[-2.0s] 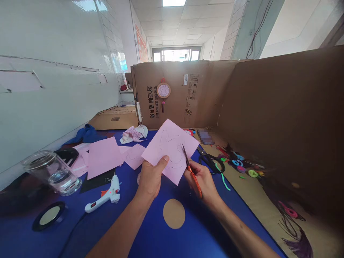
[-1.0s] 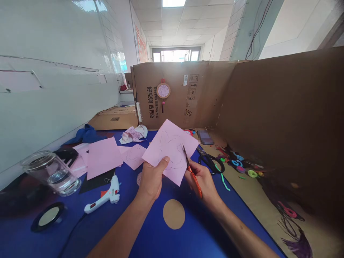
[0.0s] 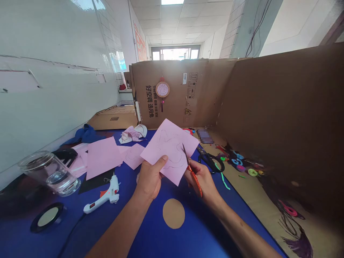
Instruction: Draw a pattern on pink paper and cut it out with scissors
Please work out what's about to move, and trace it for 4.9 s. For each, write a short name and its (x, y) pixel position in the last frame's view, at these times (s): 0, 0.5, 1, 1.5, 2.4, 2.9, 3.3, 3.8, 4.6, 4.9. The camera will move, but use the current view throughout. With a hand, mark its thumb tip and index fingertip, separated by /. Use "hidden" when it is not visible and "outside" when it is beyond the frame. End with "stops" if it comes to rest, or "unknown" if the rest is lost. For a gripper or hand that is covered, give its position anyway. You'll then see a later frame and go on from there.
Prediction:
left hand: (170, 154)/(160, 143) (169, 153)/(159, 143) (169, 153)/(159, 142) (169, 153)/(159, 142) (168, 152)/(160, 142) (168, 152)/(160, 143) (168, 153)/(160, 143) (170, 154)/(159, 143) (169, 154)/(159, 143) (161, 149)/(160, 142)

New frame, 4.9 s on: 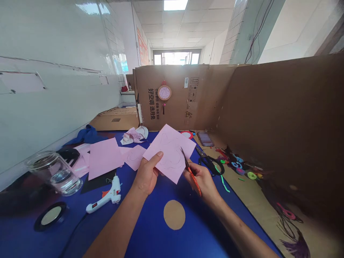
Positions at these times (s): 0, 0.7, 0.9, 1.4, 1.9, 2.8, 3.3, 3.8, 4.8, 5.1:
pink paper sheet with drawn pattern: (170, 152) (166, 157) (162, 158) (161, 164) (166, 162) (166, 164) (162, 159) (160, 157) (178, 158) (173, 160)
red-handled scissors: (190, 171) (188, 171) (186, 172) (185, 174) (189, 172) (189, 173) (188, 173) (198, 162) (207, 160) (201, 162)
left hand: (164, 151)/(162, 144) (151, 143)/(154, 145) (150, 147)/(152, 149) (156, 159)/(158, 161) (163, 161)/(161, 162) (161, 161)/(160, 161) (157, 158)/(156, 157) (158, 157)/(157, 156) (169, 162)/(167, 160) (168, 164)/(166, 158)
right hand: (180, 170)/(185, 176) (179, 173)/(185, 178) (177, 174)/(185, 178) (176, 181)/(184, 183) (178, 177)/(184, 182) (177, 179)/(187, 185) (178, 178)/(184, 182) (187, 161)/(187, 163) (193, 157)/(198, 158) (188, 161)/(192, 160)

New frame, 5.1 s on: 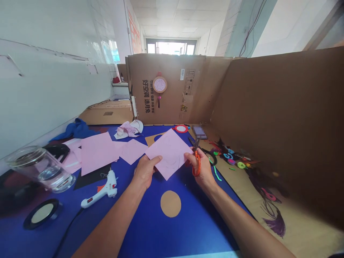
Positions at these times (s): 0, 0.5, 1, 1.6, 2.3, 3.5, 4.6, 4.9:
pink paper sheet with drawn pattern: (169, 153) (165, 154) (166, 155) (167, 155) (167, 155) (168, 158) (168, 160) (166, 165)
left hand: (164, 157)/(162, 151) (159, 157)/(158, 151) (160, 156)/(158, 151) (163, 156)/(161, 152) (165, 157)/(162, 152) (161, 156)/(160, 152) (160, 154)/(157, 155) (164, 162)/(162, 160)
right hand: (184, 153)/(188, 152) (182, 155)/(185, 152) (181, 158)/(184, 154) (182, 156)/(185, 153) (181, 156)/(185, 153) (184, 156)/(186, 153) (183, 158)/(187, 157) (180, 160)/(185, 159)

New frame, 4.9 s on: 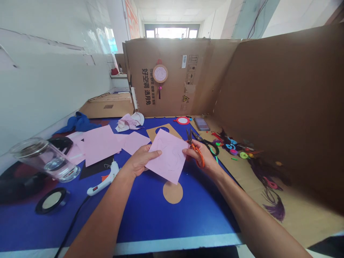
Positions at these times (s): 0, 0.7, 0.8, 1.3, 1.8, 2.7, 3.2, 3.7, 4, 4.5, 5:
pink paper sheet with drawn pattern: (168, 156) (160, 144) (158, 143) (158, 143) (160, 145) (138, 130) (183, 161) (179, 160) (150, 141) (162, 145) (167, 149)
red-handled scissors: (194, 148) (188, 152) (186, 153) (186, 155) (185, 156) (190, 147) (187, 149) (184, 150) (183, 150) (185, 152) (196, 145)
left hand: (165, 152)/(163, 151) (157, 144)/(155, 141) (156, 143)/(154, 140) (154, 143)/(152, 139) (157, 144)/(155, 141) (138, 134)/(133, 127) (176, 158)/(175, 154) (173, 155)/(172, 153) (147, 143)/(144, 139) (158, 145)/(157, 140) (164, 150)/(162, 146)
right hand: (181, 150)/(186, 149) (178, 153)/(180, 155) (177, 156)/(179, 159) (176, 158)/(184, 165) (176, 158)/(183, 166) (180, 148)/(183, 146) unknown

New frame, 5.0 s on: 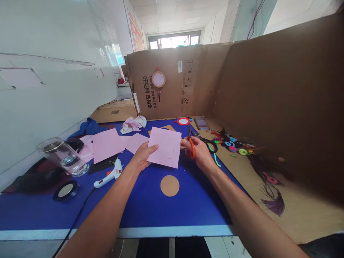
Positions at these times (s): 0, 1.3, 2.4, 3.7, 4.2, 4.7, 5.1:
pink paper sheet with drawn pattern: (164, 147) (169, 148) (168, 147) (181, 141) (186, 143) (181, 141) (173, 146)
red-handled scissors: (191, 141) (190, 140) (190, 142) (202, 140) (203, 140) (202, 134) (195, 138)
left hand: (161, 147)/(160, 144) (159, 145)/(159, 144) (162, 145)/(162, 143) (163, 151)/(163, 149) (164, 154)/(165, 152) (166, 148)/(162, 143) (166, 148)/(166, 144)
right hand: (181, 140)/(184, 141) (180, 143)/(185, 140) (179, 146)/(184, 140) (190, 141)/(197, 137) (191, 140)/(198, 136) (191, 136)/(195, 134) (184, 142)/(189, 137)

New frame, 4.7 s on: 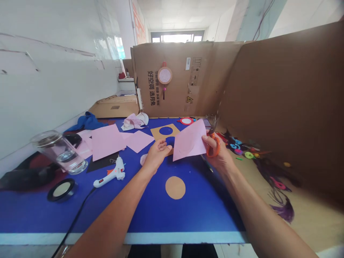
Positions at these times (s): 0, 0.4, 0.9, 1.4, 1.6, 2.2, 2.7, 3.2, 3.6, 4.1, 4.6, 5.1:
pink paper sheet with drawn pattern: (190, 141) (180, 145) (178, 145) (177, 144) (176, 144) (166, 137) (156, 130) (142, 125) (143, 126) (143, 126) (150, 128) (154, 134)
red-handled scissors: (213, 135) (204, 138) (201, 140) (202, 141) (202, 141) (192, 148) (187, 153) (193, 154) (193, 155) (195, 155) (201, 157) (201, 157)
left hand: (172, 148)/(168, 142) (172, 147)/(172, 143) (173, 146)/(172, 142) (172, 146)/(170, 142) (171, 145)/(168, 141) (161, 139)/(159, 136) (151, 133)/(148, 130) (138, 130)/(134, 125) (139, 130)/(135, 127) (139, 131)/(134, 125) (145, 131)/(142, 126) (151, 133)/(149, 129)
right hand: (201, 136)/(204, 134) (193, 142)/(197, 137) (191, 144)/(195, 138) (191, 143)/(195, 138) (191, 142)/(195, 138) (190, 147)/(191, 142) (192, 157)/(188, 152) (197, 156)/(198, 157) (200, 157)/(199, 157) (197, 156)/(198, 155) (175, 161)/(171, 154) (173, 161)/(171, 156)

